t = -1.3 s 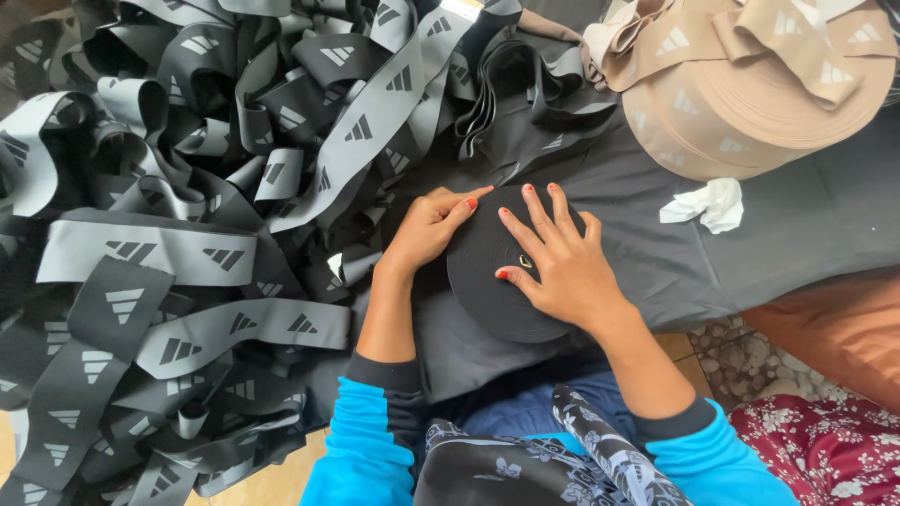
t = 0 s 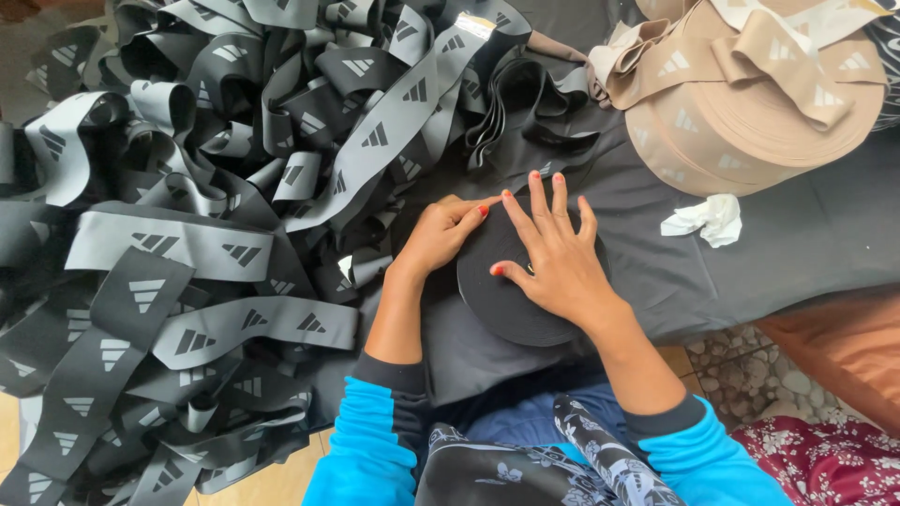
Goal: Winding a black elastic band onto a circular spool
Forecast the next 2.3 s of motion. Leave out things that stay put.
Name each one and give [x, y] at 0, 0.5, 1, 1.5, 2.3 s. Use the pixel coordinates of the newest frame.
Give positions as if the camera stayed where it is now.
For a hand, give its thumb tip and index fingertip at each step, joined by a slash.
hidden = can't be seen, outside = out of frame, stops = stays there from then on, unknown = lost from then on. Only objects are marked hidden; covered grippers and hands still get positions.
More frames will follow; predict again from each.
right hand: [492, 267]/[505, 194] [508, 260]/[537, 205] [502, 275]/[522, 195] [496, 257]/[519, 189] [500, 277]/[507, 195]

